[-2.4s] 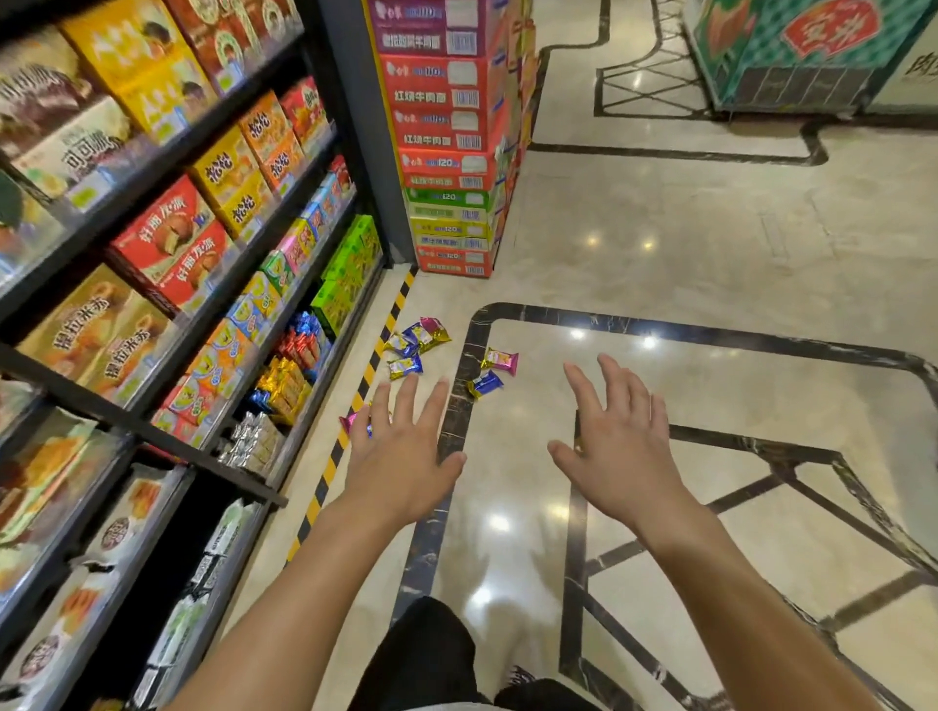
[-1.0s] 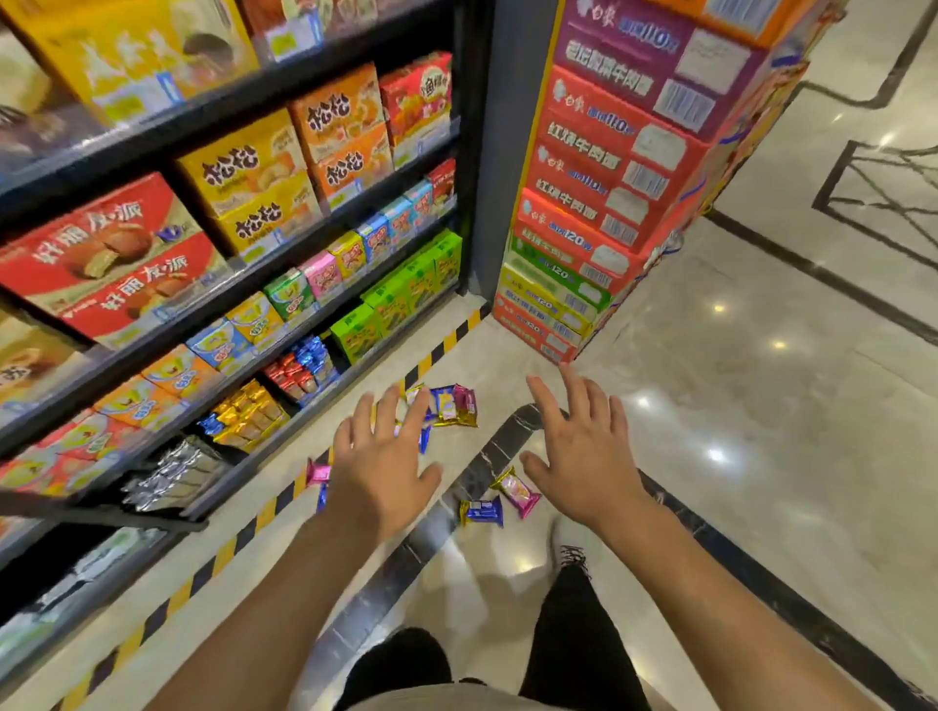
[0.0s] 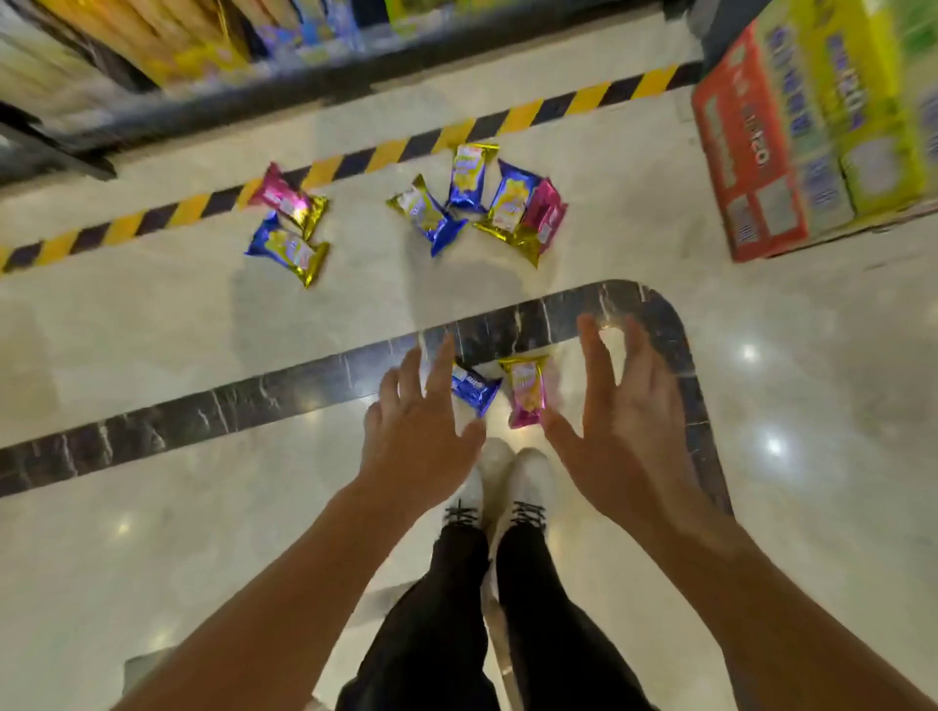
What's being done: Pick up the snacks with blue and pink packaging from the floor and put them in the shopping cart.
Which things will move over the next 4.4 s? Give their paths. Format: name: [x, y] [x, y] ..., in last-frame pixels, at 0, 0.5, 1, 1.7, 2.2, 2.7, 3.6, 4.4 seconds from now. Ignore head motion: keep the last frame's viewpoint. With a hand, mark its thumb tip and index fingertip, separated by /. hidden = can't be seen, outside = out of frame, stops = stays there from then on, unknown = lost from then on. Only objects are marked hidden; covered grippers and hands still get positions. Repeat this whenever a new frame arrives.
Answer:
blue and gold snack packet: [471, 387] [463, 380] [461, 374] [399, 395] hidden hidden hidden hidden
pink and gold snack packet: [525, 388] [521, 387] [527, 387] [612, 463] hidden hidden hidden hidden
left hand: [480, 407]/[441, 329] [481, 382]/[442, 361] [484, 386]/[449, 355] [454, 460]/[357, 320] unknown
right hand: [546, 396]/[591, 315] [503, 396]/[521, 348] [513, 384]/[528, 349] [584, 481]/[636, 340] unknown

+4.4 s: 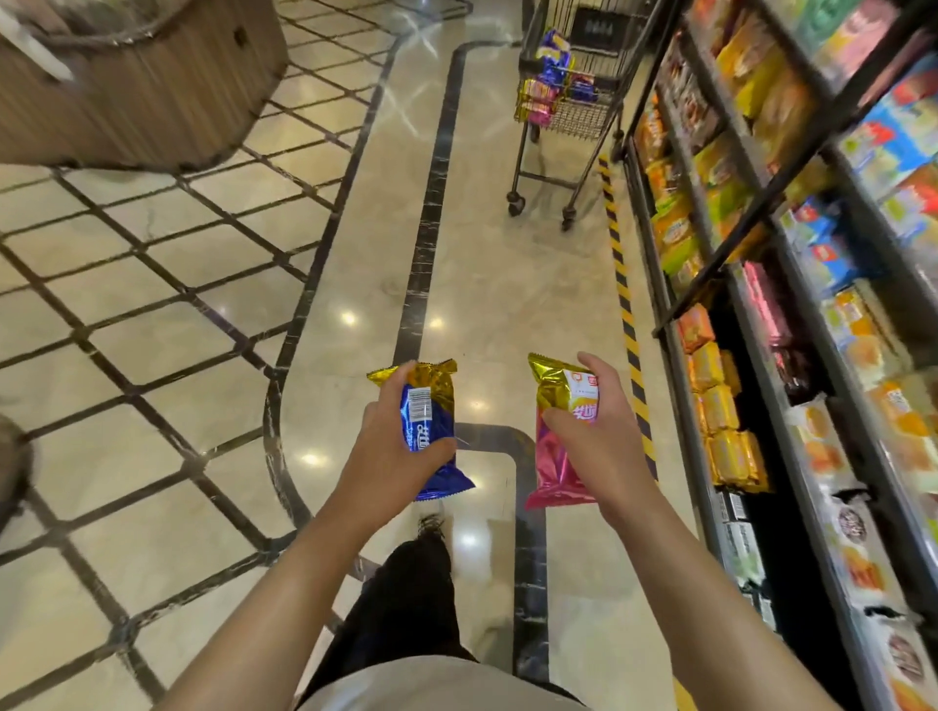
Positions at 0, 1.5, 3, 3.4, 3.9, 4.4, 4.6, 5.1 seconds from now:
blue and gold snack packet: [427, 428] [480, 69] outside outside outside outside outside outside
pink and gold snack packet: [561, 431] [548, 60] outside outside outside outside outside outside
left hand: [452, 444]/[416, 364] [492, 78]/[471, 35] outside outside outside outside outside outside
right hand: [547, 408]/[580, 351] [539, 45]/[554, 20] outside outside outside outside outside outside

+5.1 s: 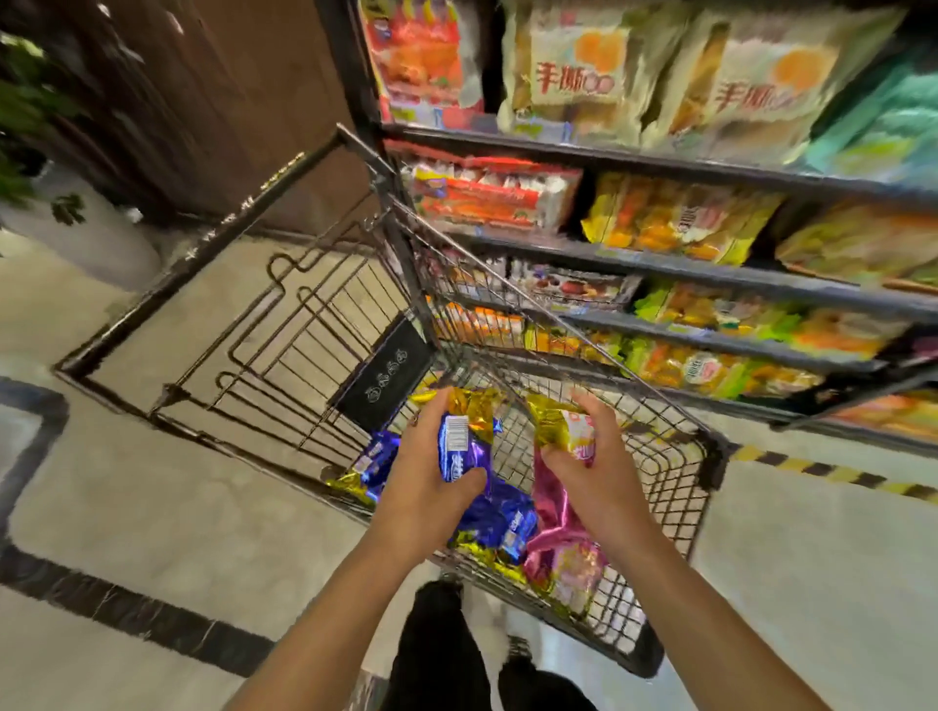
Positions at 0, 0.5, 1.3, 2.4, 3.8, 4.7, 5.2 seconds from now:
blue and gold snack packet: [463, 450] [494, 406] [507, 444] hidden hidden hidden hidden
pink and gold snack packet: [560, 469] [541, 433] [531, 459] hidden hidden hidden hidden
left hand: [488, 467]/[456, 386] [500, 422]/[499, 369] [510, 465]/[522, 426] [661, 497]/[700, 438] outside outside outside
right hand: [549, 452]/[566, 399] [533, 421]/[561, 397] [525, 454]/[552, 439] [768, 566]/[875, 547] unknown

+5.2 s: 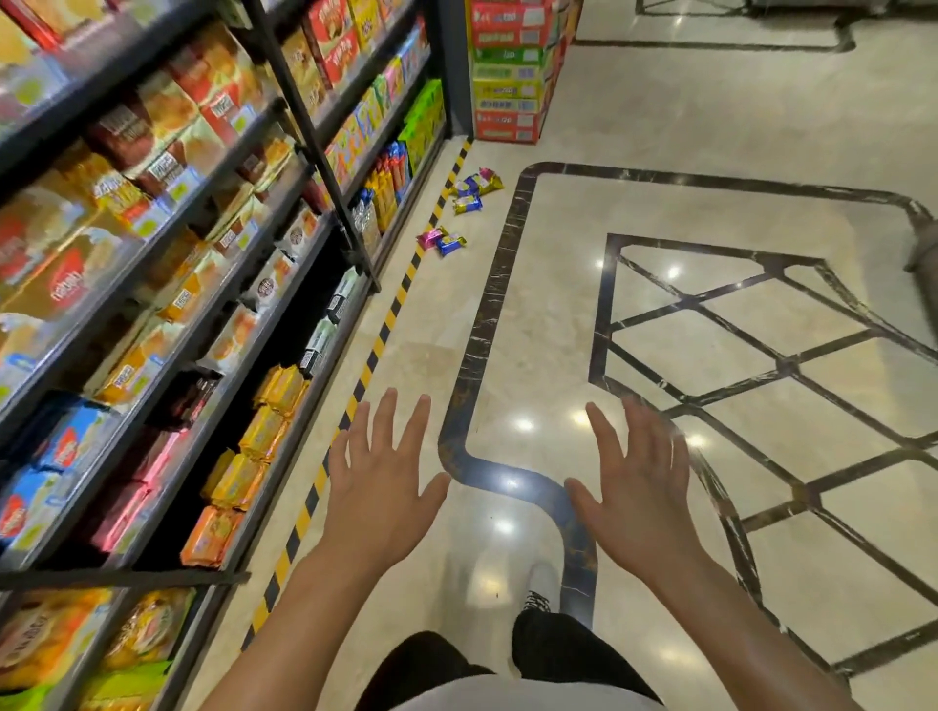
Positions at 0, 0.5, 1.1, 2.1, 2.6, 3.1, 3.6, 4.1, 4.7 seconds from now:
left hand: [451, 454]/[422, 380] [486, 284]/[463, 225] [479, 135]/[465, 89] [511, 30]/outside [495, 6]/outside outside outside outside [480, 120]/[466, 118]
right hand: [570, 465]/[600, 396] [576, 274]/[598, 217] [549, 124]/[571, 79] [564, 15]/outside outside outside outside outside [484, 110]/[482, 101]

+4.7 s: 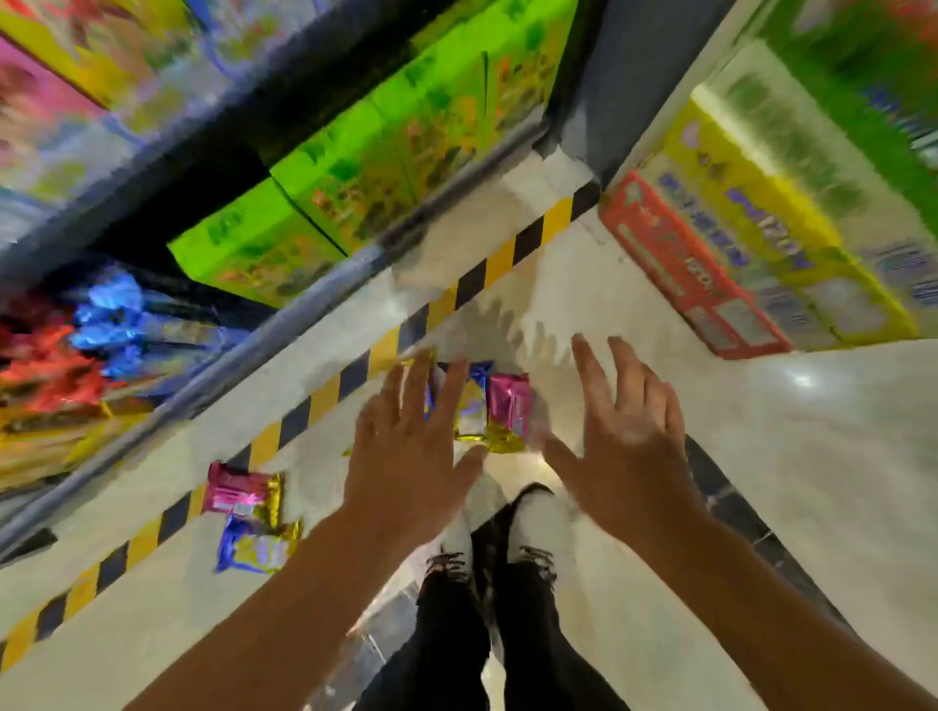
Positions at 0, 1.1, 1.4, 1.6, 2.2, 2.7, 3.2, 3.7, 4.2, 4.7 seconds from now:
blue and gold snack packet: [471, 405] [467, 392] [441, 396] [380, 388] hidden hidden hidden hidden hidden hidden
pink and gold snack packet: [509, 410] [513, 410] [564, 426] [652, 438] hidden hidden hidden hidden hidden hidden
left hand: [485, 448]/[458, 364] [478, 397]/[459, 352] [458, 408]/[427, 336] [409, 415]/[328, 263] unknown
right hand: [535, 423]/[584, 340] [505, 410]/[520, 364] [549, 421]/[578, 338] [608, 457]/[678, 259] unknown

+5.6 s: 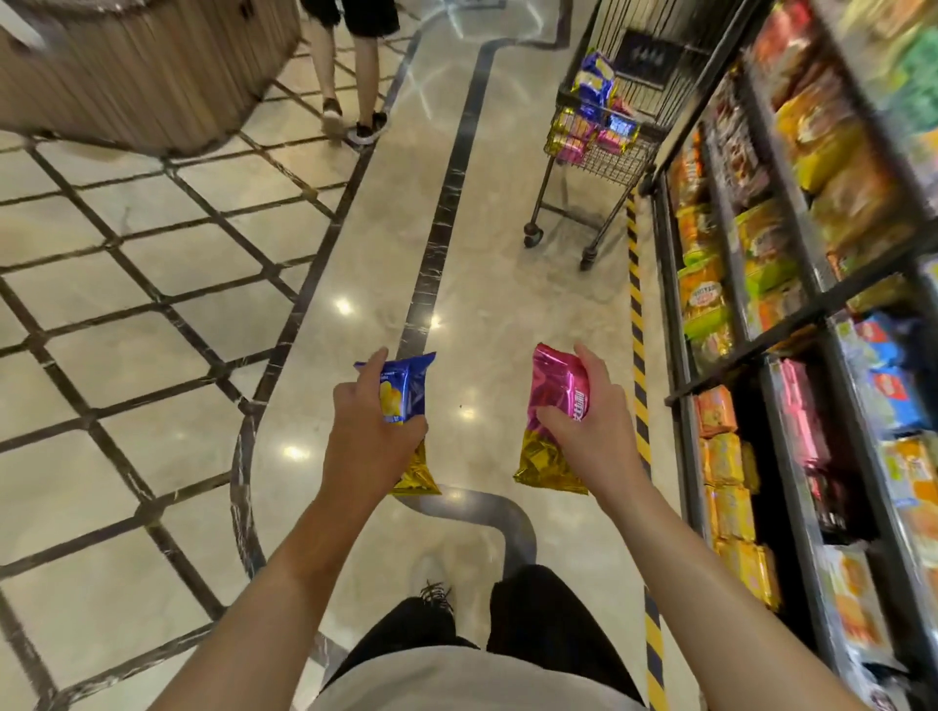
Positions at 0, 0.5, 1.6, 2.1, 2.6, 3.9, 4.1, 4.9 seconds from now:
blue and gold snack packet: [403, 413] [414, 272] [411, 36] outside outside outside outside [643, 92]
pink and gold snack packet: [555, 418] [532, 271] [488, 47] [488, 4] outside outside outside [641, 97]
left hand: [421, 421]/[382, 347] [430, 266]/[395, 216] [420, 33]/outside outside outside outside outside [641, 94]/[663, 94]
right hand: [540, 408]/[579, 341] [521, 255]/[548, 211] [481, 34]/[509, 13] outside outside outside outside [642, 90]/[660, 109]

